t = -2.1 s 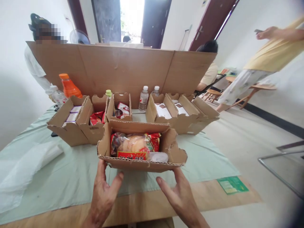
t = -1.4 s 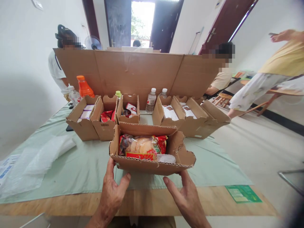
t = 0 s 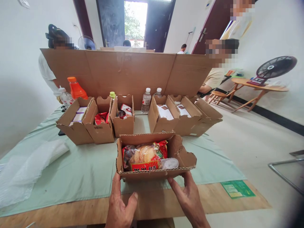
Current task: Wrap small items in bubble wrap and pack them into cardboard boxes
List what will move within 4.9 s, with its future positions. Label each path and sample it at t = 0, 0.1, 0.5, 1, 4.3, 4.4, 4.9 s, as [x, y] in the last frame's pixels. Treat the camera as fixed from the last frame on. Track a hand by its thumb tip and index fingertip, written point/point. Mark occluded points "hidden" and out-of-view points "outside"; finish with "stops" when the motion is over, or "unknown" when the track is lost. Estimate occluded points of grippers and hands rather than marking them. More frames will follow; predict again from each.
cardboard box with rice cracker packet: [153, 157] [154, 157] [155, 154] [166, 145] [166, 147] [160, 142] [149, 124]
left hand: [130, 189]/[120, 169] [130, 189]/[120, 170] [132, 186]/[122, 166] [134, 179]/[120, 156] [149, 146]/[142, 133] [144, 141]/[140, 131] [139, 141]/[137, 135]
right hand: [171, 174]/[173, 168] [171, 174]/[173, 168] [171, 174]/[173, 168] [173, 168]/[178, 158] [164, 172]/[173, 164] [161, 169]/[174, 157] [155, 140]/[159, 137]

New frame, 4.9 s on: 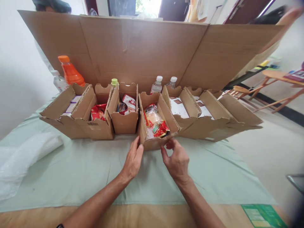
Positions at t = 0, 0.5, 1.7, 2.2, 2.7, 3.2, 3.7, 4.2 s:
cardboard box with rice cracker packet: [156, 122] [153, 112] [149, 102] stops
cardboard box with maroon and white pouch: [125, 110] [125, 110] [173, 179] [169, 145] [168, 138] stops
bubble wrap sheet: hidden hidden hidden hidden [28, 151] [28, 151] [114, 145] [139, 183]
bubble wrap sheet: hidden hidden hidden hidden hidden hidden [129, 140] [144, 176]
left hand: [142, 144]/[140, 135] [138, 132]/[140, 138] [112, 184]/[107, 161] [140, 171]/[130, 147] [101, 177]/[104, 164] [100, 190]/[105, 177] [87, 194]/[93, 171] [123, 200]/[115, 170]
right hand: [163, 145]/[168, 141] [149, 140]/[150, 126] [222, 204]/[231, 178] [178, 164]/[183, 160] [151, 179]/[150, 172] [38, 159]/[31, 164] [117, 167]/[123, 150] [154, 200]/[158, 183]

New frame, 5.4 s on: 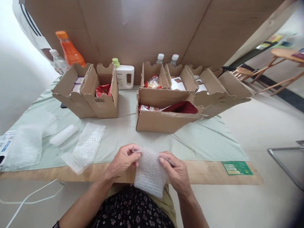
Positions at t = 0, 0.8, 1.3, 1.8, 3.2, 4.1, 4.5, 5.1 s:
bubble wrap sheet: [151, 172] [150, 144] [152, 148] [154, 157] [156, 158] [157, 159] [157, 157] [159, 154]
left hand: [141, 152]/[141, 148] [133, 150]/[138, 139] [125, 151]/[131, 140] [124, 143]/[126, 140] [138, 167]/[137, 171] [144, 167]/[149, 165] [146, 170]/[150, 160] [145, 158]/[144, 151]
right hand: [164, 155]/[161, 156] [164, 148]/[164, 138] [180, 153]/[178, 141] unknown

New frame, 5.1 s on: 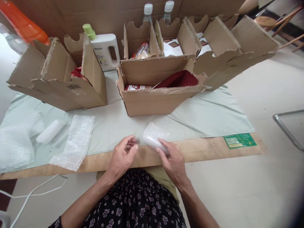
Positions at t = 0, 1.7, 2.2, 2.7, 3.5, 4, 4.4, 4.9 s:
cardboard box with maroon and white pouch: [158, 87] [158, 87] [158, 87] [162, 82] [181, 93] [146, 103] [119, 110] [99, 104]
bubble wrap sheet: [155, 137] [165, 80] [163, 95] [166, 92] [180, 108] [151, 114] [135, 107] [113, 87]
left hand: [139, 145]/[138, 137] [145, 142]/[148, 135] [144, 140]/[148, 134] [137, 110]/[124, 95] [131, 130]/[108, 99] [121, 132]/[103, 112] [119, 147]/[101, 136] unknown
right hand: [157, 149]/[155, 141] [172, 75]/[177, 81] [169, 90]/[182, 93] unknown

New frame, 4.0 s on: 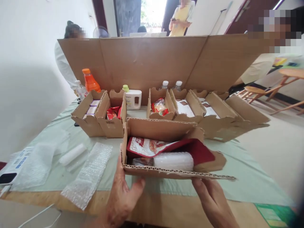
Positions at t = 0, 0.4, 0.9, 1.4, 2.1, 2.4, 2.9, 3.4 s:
cardboard box with rice cracker packet: [161, 106] [161, 106] [161, 106] [161, 106] [162, 111] [164, 112] [161, 107] [161, 107]
cardboard box with maroon and white pouch: [169, 151] [144, 151] [127, 143] [124, 147] [132, 128] [136, 117] [138, 114] [138, 113]
bubble wrap sheet: [173, 161] [157, 151] [139, 132] [134, 133] [140, 122] [143, 113] [145, 110] [143, 108]
left hand: [143, 172]/[127, 147] [131, 188]/[114, 169] unknown
right hand: [200, 180]/[188, 174] [172, 151]/[165, 141] [150, 128]/[150, 115] [145, 125]/[143, 113] [161, 119]/[161, 120] [166, 128]/[163, 124] [166, 133]/[163, 123] [138, 133]/[133, 117]

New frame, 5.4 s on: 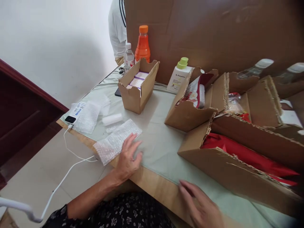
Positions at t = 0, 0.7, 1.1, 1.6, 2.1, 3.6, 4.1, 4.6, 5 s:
cardboard box with red packets: [247, 161] [247, 161] [247, 161] [247, 161] [222, 147] [225, 139] stops
bubble wrap sheet: [117, 141] [121, 153] [122, 162] [203, 195] [203, 195] [203, 195] [194, 201] [193, 197] [190, 183]
left hand: [137, 151]/[142, 142] [107, 147]/[106, 148] [114, 157]/[109, 158] [187, 164]/[188, 147] [185, 153]/[182, 147] [191, 147]/[185, 136] [162, 163]/[164, 163] [184, 210]/[193, 201] [173, 196]/[182, 191]
right hand: [177, 180]/[172, 175] [142, 135]/[141, 133] [139, 153]/[138, 152] [255, 214]/[265, 212] [231, 173]/[231, 174] [230, 164]/[233, 162] [217, 205]/[215, 207] outside/[183, 215] outside/[201, 214]

